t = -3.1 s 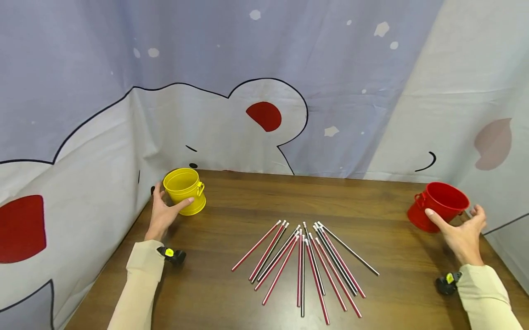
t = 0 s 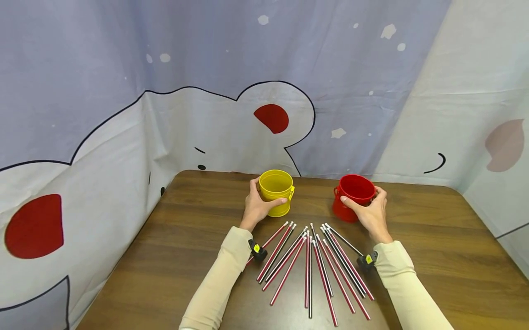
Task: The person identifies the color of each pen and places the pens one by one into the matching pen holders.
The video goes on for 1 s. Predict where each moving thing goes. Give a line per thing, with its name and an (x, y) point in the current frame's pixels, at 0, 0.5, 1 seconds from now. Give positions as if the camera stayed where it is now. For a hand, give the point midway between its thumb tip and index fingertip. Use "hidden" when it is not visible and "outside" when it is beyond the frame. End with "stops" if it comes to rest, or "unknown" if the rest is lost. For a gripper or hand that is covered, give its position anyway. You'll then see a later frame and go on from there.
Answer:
red metal bucket: (353, 197) (345, 198) (340, 198)
right hand: (356, 191) (348, 191) (344, 192)

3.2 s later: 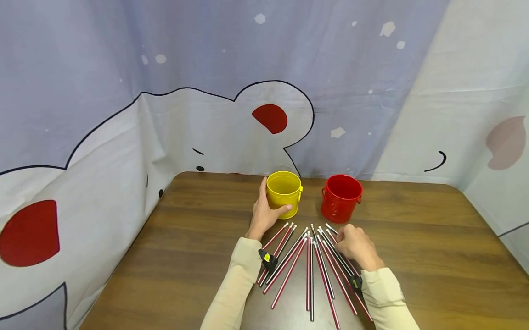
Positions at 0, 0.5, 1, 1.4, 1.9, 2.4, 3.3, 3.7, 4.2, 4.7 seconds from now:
red striped pencil: (348, 261) (348, 261) (348, 257) (346, 250) (344, 240) (342, 227) (339, 218) (339, 216) (332, 203) (318, 188)
right hand: (338, 245) (338, 246) (334, 239) (336, 230) (339, 221) (339, 210) (341, 206) (341, 204) (333, 192) (320, 176)

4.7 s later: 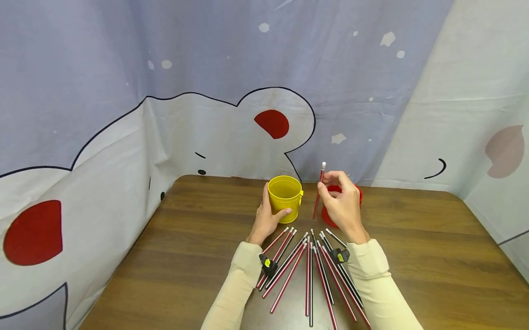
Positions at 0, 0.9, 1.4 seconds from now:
red striped pencil: (318, 192) (301, 166) (298, 168)
right hand: (320, 181) (303, 154) (298, 156)

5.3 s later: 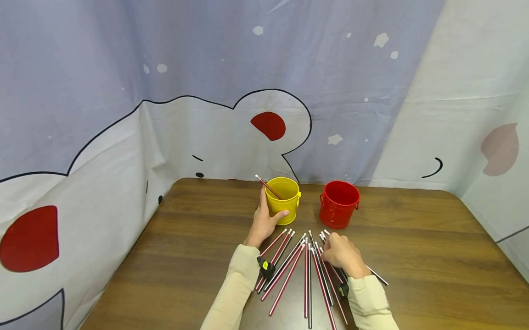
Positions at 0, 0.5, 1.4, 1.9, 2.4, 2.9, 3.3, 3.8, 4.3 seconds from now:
red striped pencil: hidden hidden (334, 269) (332, 261) (330, 251) (326, 243) (324, 239) stops
right hand: (326, 253) (326, 257) (321, 247) (320, 233) (321, 223) (323, 216) stops

